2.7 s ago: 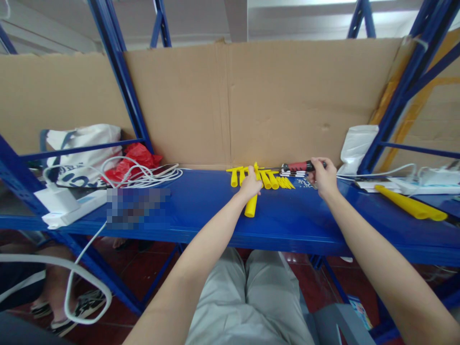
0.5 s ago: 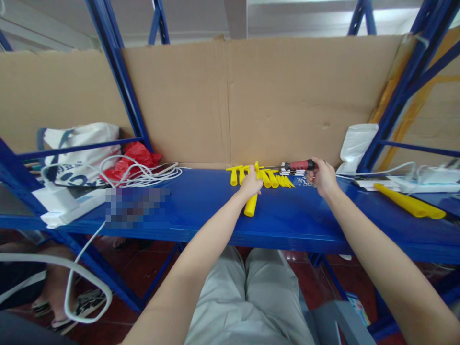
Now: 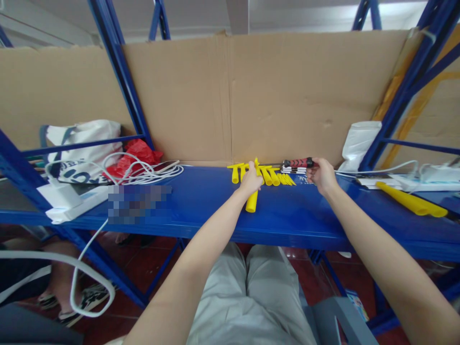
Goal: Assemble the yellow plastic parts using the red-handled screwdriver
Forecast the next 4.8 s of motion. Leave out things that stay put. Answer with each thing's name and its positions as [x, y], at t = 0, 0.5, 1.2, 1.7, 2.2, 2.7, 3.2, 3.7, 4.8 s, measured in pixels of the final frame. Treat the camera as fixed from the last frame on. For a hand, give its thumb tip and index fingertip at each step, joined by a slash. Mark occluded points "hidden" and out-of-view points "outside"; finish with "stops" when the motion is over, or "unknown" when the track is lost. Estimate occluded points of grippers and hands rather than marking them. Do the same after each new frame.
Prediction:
red and black screwdriver: [297, 163] [296, 164] [297, 164] [297, 164] [297, 163] [298, 164] [297, 165] [287, 180] [277, 188]
yellow plastic scraper handle: [253, 193] [252, 192] [253, 193] [253, 192] [252, 193] [253, 193] [252, 193] [253, 194] [263, 194]
left hand: [259, 177]/[257, 167] [259, 177]/[257, 167] [260, 177]/[257, 168] [260, 178]/[258, 168] [260, 178]/[258, 168] [259, 178]/[257, 168] [260, 178]/[258, 169] [262, 178]/[261, 169] [275, 183]/[278, 173]

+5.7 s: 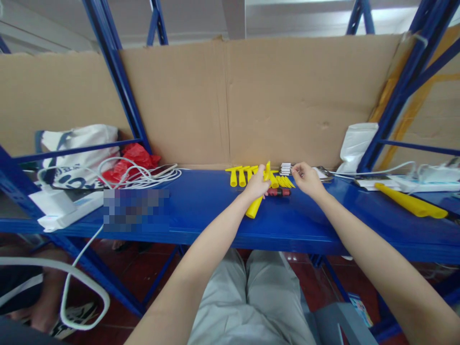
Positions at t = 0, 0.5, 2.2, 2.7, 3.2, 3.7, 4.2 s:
left hand: [270, 181]/[269, 172] [267, 183]/[268, 172] [270, 176]/[280, 178] [265, 173]/[273, 171] stops
right hand: [292, 170]/[291, 171] [307, 173]/[305, 176] [278, 170]/[268, 172] [290, 171]/[280, 170] [308, 171]/[298, 173] [302, 170]/[296, 173] [297, 171]/[294, 173]

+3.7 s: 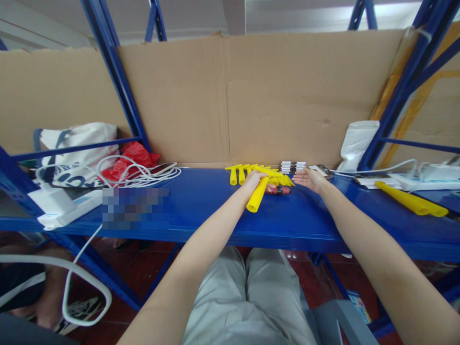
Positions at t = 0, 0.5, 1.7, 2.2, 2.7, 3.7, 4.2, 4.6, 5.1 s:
small yellow clamp plate: hidden hidden hidden hidden hidden [278, 177] [290, 176] stops
thin metal scraper blade: hidden hidden [297, 167] [317, 174] hidden hidden hidden hidden hidden
left hand: [267, 174]/[269, 171] [271, 177]/[271, 171] [272, 178]/[272, 171] [258, 170]/[255, 165] stops
right hand: [302, 169]/[296, 171] [297, 169]/[294, 171] [301, 168]/[303, 171] [321, 176]/[321, 177] [310, 178]/[317, 177] [274, 177]/[270, 178] [296, 177]/[295, 176] unknown

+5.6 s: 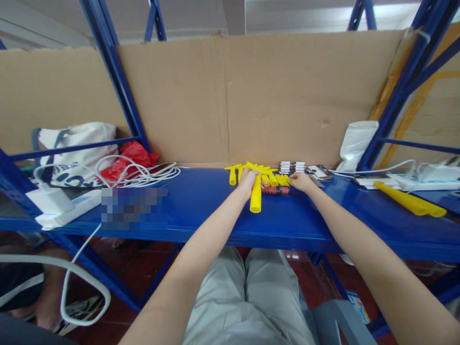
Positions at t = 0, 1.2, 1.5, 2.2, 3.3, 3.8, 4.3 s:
yellow plastic scraper handle: [257, 193] [277, 169] [280, 167] [225, 175] stops
left hand: [260, 173]/[258, 167] [273, 186]/[272, 168] [272, 182]/[281, 171] [228, 178]/[229, 173] [230, 175]/[228, 170] [246, 174]/[245, 164] [250, 176]/[250, 164]
right hand: [292, 180]/[287, 180] [291, 157]/[287, 159] [299, 155]/[296, 153] [287, 168]/[285, 164] [296, 166]/[293, 165] [342, 181]/[351, 176] [386, 187]/[397, 179]

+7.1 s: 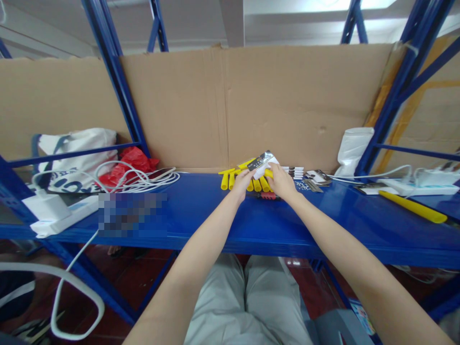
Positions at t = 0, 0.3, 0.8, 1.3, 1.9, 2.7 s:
yellow plastic scraper: [265, 172] [261, 177] [257, 176] [249, 179] stops
black and white packaging card: [262, 163] [256, 168] [255, 170] [259, 171] [294, 160] [317, 177]
left hand: [255, 169]/[256, 170] [255, 169]/[258, 171] [245, 163]/[249, 165] [240, 166]/[242, 163] [241, 171]/[240, 166] [246, 173]/[246, 169]
right hand: [270, 176]/[267, 165] [261, 179]/[261, 163] [264, 168]/[271, 175] [269, 165]/[276, 170] [308, 162]/[312, 161] [321, 182]/[322, 178]

